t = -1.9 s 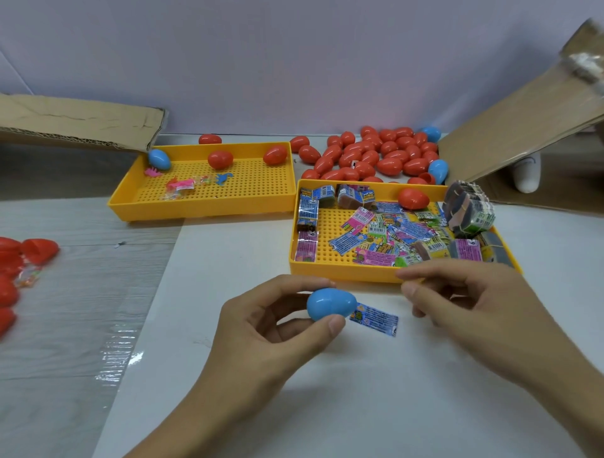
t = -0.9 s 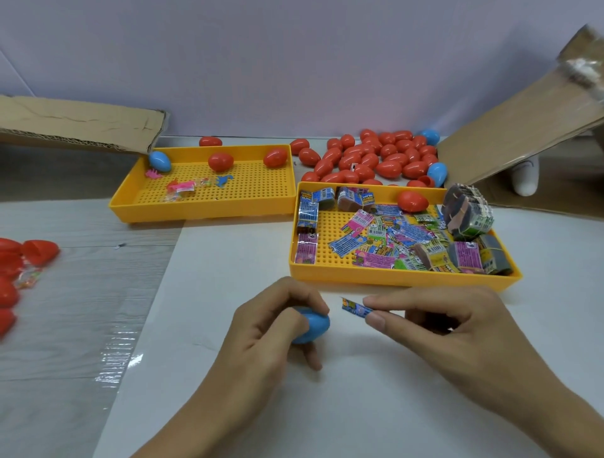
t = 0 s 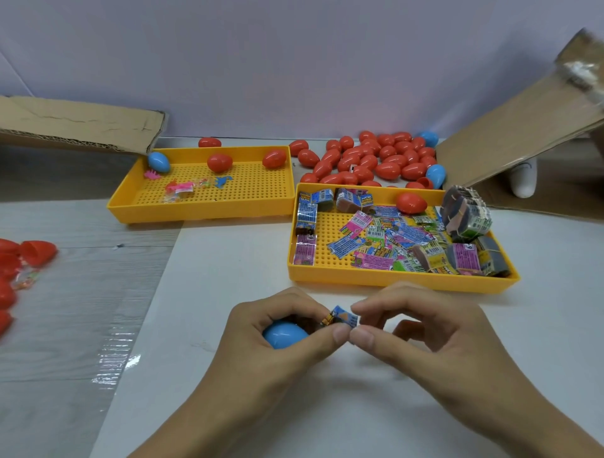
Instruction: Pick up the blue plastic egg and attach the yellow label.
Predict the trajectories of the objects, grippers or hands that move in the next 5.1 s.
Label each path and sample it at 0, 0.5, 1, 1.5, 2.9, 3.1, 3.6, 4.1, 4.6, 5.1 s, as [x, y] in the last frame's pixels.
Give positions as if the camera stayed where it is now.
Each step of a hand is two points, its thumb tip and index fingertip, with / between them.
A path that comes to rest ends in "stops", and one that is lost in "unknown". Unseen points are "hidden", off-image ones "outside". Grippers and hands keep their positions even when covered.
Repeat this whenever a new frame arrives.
blue plastic egg: [286, 336] [284, 337] [290, 349] [290, 346] [330, 321] [330, 321] [331, 325] [329, 325] [324, 316] [337, 322]
blue and yellow label: [342, 317] [356, 324] [351, 342] [350, 328] [367, 315] [367, 319] [361, 317] [356, 320] [353, 319] [364, 325]
left hand: [355, 337]/[342, 338] [348, 343]/[344, 342] [343, 336]/[348, 332] [349, 338]/[347, 315] [347, 342]/[350, 302] [349, 341]/[349, 304] [350, 342]/[347, 303] [350, 340]/[346, 299] [341, 332]/[335, 283] [348, 340]/[336, 285]
right hand: [362, 345]/[351, 317] [376, 334]/[375, 331] [364, 333]/[353, 351] [370, 334]/[355, 341] [367, 314]/[361, 311] [376, 318]/[360, 315] [369, 317]/[347, 321] [362, 329]/[346, 340] [368, 320]/[352, 331] [380, 314]/[362, 324]

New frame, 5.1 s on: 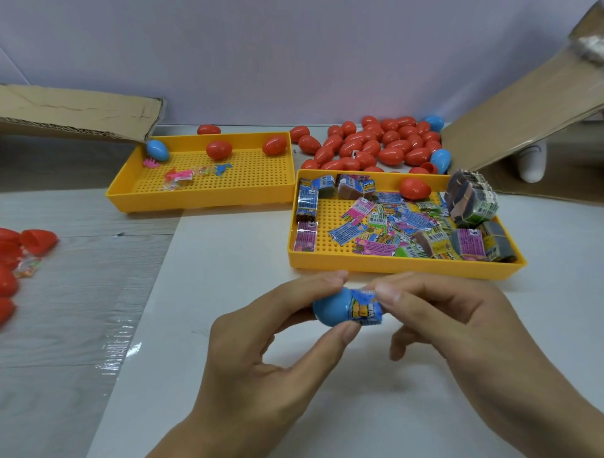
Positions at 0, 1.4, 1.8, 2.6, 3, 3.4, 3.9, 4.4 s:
blue plastic egg: [337, 307] [355, 317] [358, 316] [357, 313] [417, 223] hidden hidden hidden
blue and yellow label: [364, 308] [377, 321] [377, 324] [367, 312] [421, 223] hidden hidden hidden
left hand: [349, 325]/[336, 269] [374, 342]/[372, 302] [358, 334]/[355, 272] [361, 330]/[357, 272] [350, 321]/[334, 267] unknown
right hand: [381, 298]/[363, 309] [371, 294]/[337, 305] [379, 308]/[338, 304] [374, 295]/[344, 295] [402, 255]/[410, 221] unknown

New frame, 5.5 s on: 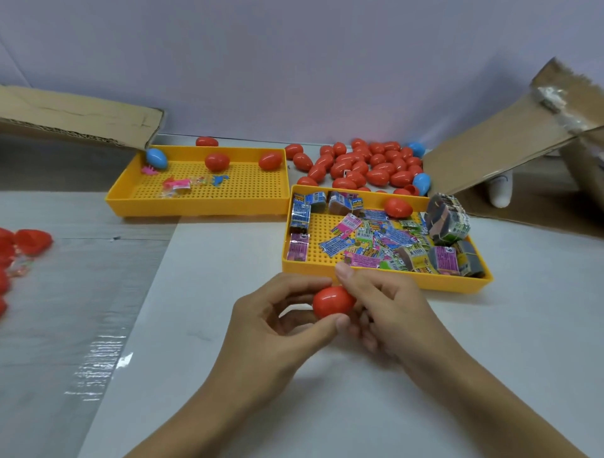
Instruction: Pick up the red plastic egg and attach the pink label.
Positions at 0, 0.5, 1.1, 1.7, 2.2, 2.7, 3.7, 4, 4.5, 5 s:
red plastic egg: [333, 302] [335, 292] [338, 295] [337, 293] [333, 297] [332, 291] [304, 301] [309, 309] [306, 306] [305, 305]
pink label: [363, 261] [363, 261] [363, 261] [363, 261] [363, 261] [363, 261] [364, 284] [353, 297] [349, 313] [347, 307]
left hand: [345, 323]/[336, 279] [335, 307]/[330, 280] [329, 299]/[331, 276] [328, 317]/[333, 279] [331, 300]/[330, 278] [320, 285]/[318, 284] [303, 294]/[323, 303] [351, 316]/[357, 301] [343, 318]/[350, 294] [341, 325]/[343, 281]
right hand: [339, 263]/[337, 310] [348, 290]/[338, 281] [341, 320]/[339, 278] [347, 312]/[341, 283] [346, 298]/[342, 288] [361, 264]/[362, 248] [358, 301]/[353, 306] [351, 315]/[342, 323] [355, 312]/[352, 346] [354, 296]/[356, 344]

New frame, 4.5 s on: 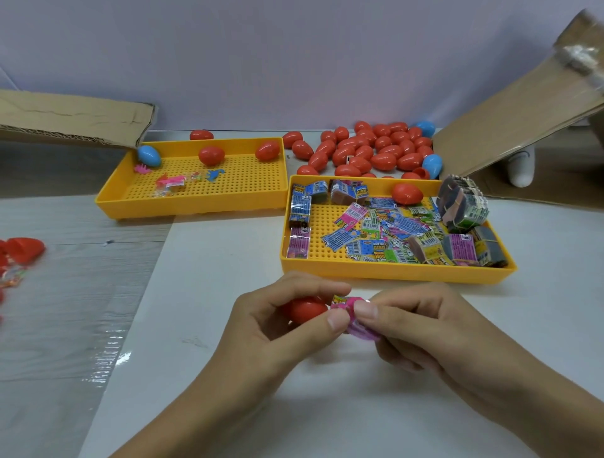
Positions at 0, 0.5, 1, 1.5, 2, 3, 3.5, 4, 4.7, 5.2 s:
red plastic egg: [305, 311] [304, 310] [309, 321] [304, 321] [299, 317] [312, 331] [313, 323] [323, 313] [327, 313] [329, 316]
pink label: [353, 316] [351, 310] [365, 306] [360, 307] [341, 317] [359, 328] [361, 323] [363, 321] [359, 321] [358, 321]
left hand: [345, 324]/[353, 295] [344, 332]/[345, 280] [357, 339]/[351, 327] [353, 335]/[340, 335] [342, 338]/[334, 325] [349, 344]/[347, 351] [339, 334]/[352, 325] [349, 330]/[352, 281] [345, 337]/[351, 257] [353, 332]/[354, 258]
right hand: [359, 316]/[358, 353] [358, 298]/[363, 350] [362, 315]/[395, 348] [352, 302]/[389, 348] [366, 326]/[337, 307] [375, 315]/[357, 308] [370, 306]/[347, 290] [371, 304]/[350, 287] [365, 314]/[350, 300] [363, 314]/[349, 301]

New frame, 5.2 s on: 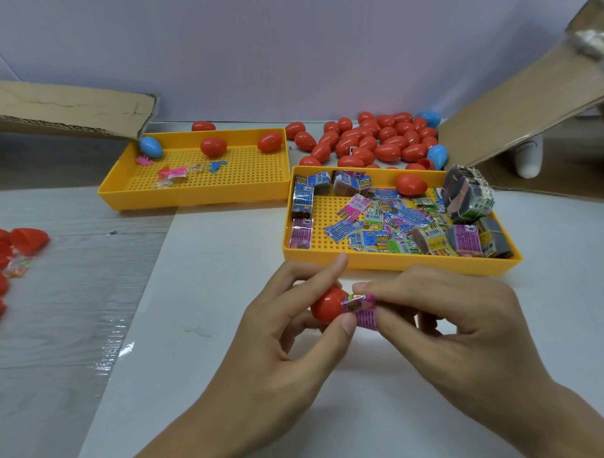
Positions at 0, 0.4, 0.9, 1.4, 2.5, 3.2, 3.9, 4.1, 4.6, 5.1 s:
red plastic egg: [331, 305] [338, 305] [336, 299] [334, 293] [357, 310] [344, 291] [363, 310] [358, 307] [363, 315] [358, 315]
pink label: [361, 310] [370, 307] [368, 307] [361, 302] [382, 319] [369, 300] [384, 322] [377, 315] [381, 323] [379, 322]
left hand: [355, 320]/[357, 247] [350, 317]/[350, 282] [347, 310]/[347, 262] [337, 301]/[341, 255] [361, 328]/[363, 263] [344, 312]/[340, 252] [360, 323]/[361, 255] [363, 329]/[356, 249] [360, 335]/[358, 256] [368, 332]/[361, 272]
right hand: [366, 303]/[351, 290] [375, 304]/[371, 302] [373, 313]/[353, 300] [387, 280]/[329, 295] [374, 304]/[341, 306] [371, 284]/[346, 300] [373, 285]/[342, 298] [372, 285]/[337, 289] [377, 293]/[340, 305] [363, 301]/[348, 311]

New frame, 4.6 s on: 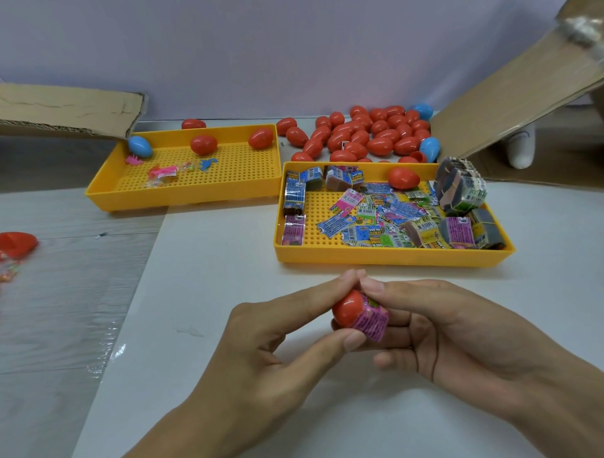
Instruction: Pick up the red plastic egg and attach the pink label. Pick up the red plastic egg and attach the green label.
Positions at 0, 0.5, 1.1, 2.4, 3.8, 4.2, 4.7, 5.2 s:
red plastic egg: [354, 311] [349, 310] [342, 294] [582, 46] hidden hidden hidden hidden
pink label: [372, 318] [370, 317] [360, 298] [601, 47] hidden hidden hidden hidden
red plastic egg: [313, 147] [313, 147] [313, 147] [313, 147] [373, 146] [340, 287] [330, 269] [333, 267]
left hand: [351, 331]/[347, 251] [358, 327]/[351, 267] [343, 312]/[343, 250] [317, 292]/[322, 281] [386, 158]/[371, 131] [358, 314]/[337, 265] [344, 293]/[328, 243] [311, 266]/[326, 249]
right hand: [367, 288]/[331, 301] [353, 296]/[339, 307] [356, 273]/[330, 286] [580, 77]/[596, 26] [354, 258]/[349, 271] [366, 251]/[349, 277] [336, 242]/[332, 270] [336, 281]/[336, 250]

